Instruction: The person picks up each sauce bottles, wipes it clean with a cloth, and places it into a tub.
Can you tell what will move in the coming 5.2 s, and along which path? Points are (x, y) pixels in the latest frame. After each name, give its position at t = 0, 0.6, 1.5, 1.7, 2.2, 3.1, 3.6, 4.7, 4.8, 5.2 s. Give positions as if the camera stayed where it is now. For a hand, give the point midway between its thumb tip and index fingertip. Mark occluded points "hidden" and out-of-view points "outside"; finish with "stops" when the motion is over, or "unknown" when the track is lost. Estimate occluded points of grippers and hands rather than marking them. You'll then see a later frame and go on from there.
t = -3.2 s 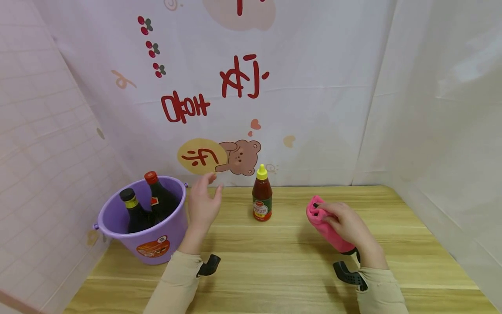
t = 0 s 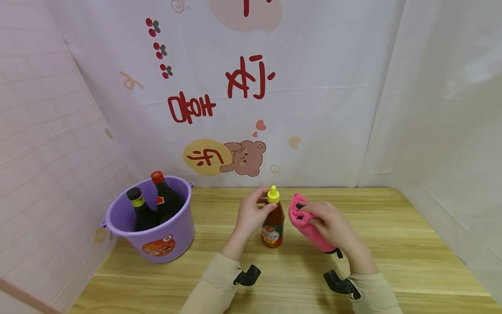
pink cloth: (308, 229) (300, 222) (298, 230) (299, 233) (300, 242) (300, 250) (306, 243) (298, 228) (299, 229) (301, 236)
right hand: (303, 218) (294, 209) (291, 217) (292, 221) (292, 231) (291, 243) (298, 233) (291, 217) (291, 219) (293, 224)

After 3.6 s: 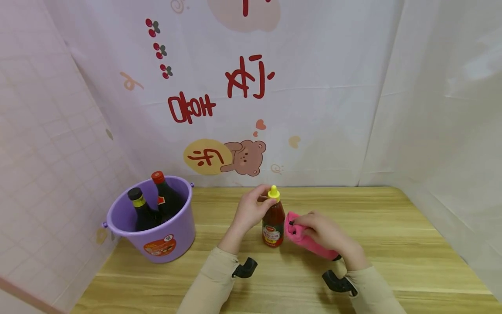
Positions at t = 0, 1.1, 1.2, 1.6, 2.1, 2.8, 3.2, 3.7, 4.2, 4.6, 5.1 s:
pink cloth: (307, 242) (299, 227) (299, 228) (301, 235) (302, 241) (302, 247) (301, 250) (300, 252) (307, 252) (312, 242) (307, 225)
right hand: (298, 232) (291, 217) (292, 219) (294, 223) (293, 231) (292, 238) (292, 242) (291, 244) (298, 244) (305, 231) (300, 213)

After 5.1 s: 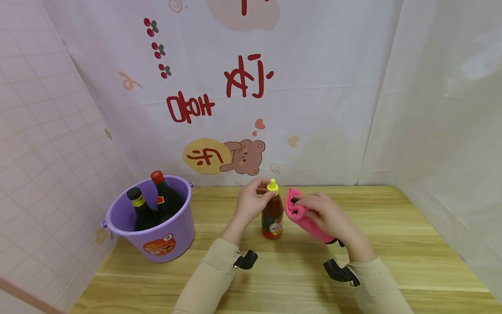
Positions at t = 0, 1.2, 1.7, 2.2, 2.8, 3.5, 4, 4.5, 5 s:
pink cloth: (306, 224) (297, 224) (298, 230) (298, 238) (297, 245) (300, 217) (296, 219) (298, 229) (297, 239)
right hand: (299, 212) (289, 212) (290, 219) (289, 227) (290, 236) (293, 204) (287, 206) (289, 217) (289, 229)

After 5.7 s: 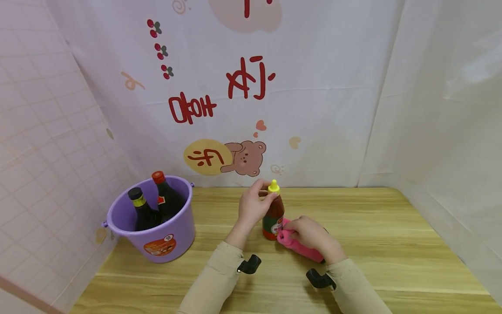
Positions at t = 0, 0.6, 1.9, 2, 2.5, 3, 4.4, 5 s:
pink cloth: (296, 246) (303, 248) (298, 213) (296, 213) (293, 220) (296, 229) (301, 247) (298, 213)
right hand: (290, 238) (295, 240) (290, 202) (287, 202) (285, 209) (286, 217) (293, 237) (290, 200)

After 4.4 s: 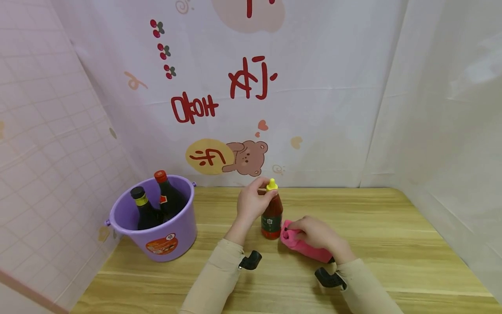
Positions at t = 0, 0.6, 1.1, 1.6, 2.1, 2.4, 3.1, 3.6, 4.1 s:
pink cloth: (302, 247) (300, 213) (295, 216) (296, 221) (298, 227) (299, 230) (297, 242) (297, 246) (303, 249)
right hand: (294, 237) (291, 200) (286, 202) (288, 208) (289, 215) (290, 220) (289, 233) (288, 237) (295, 240)

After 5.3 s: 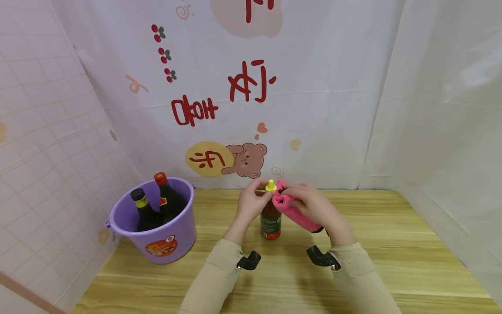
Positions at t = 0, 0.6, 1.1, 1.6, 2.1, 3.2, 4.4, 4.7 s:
pink cloth: (294, 215) (292, 223) (293, 229) (295, 238) (294, 246) (298, 219) (293, 228) (293, 231)
right hand: (286, 200) (283, 209) (286, 216) (287, 226) (286, 235) (290, 206) (285, 215) (286, 219)

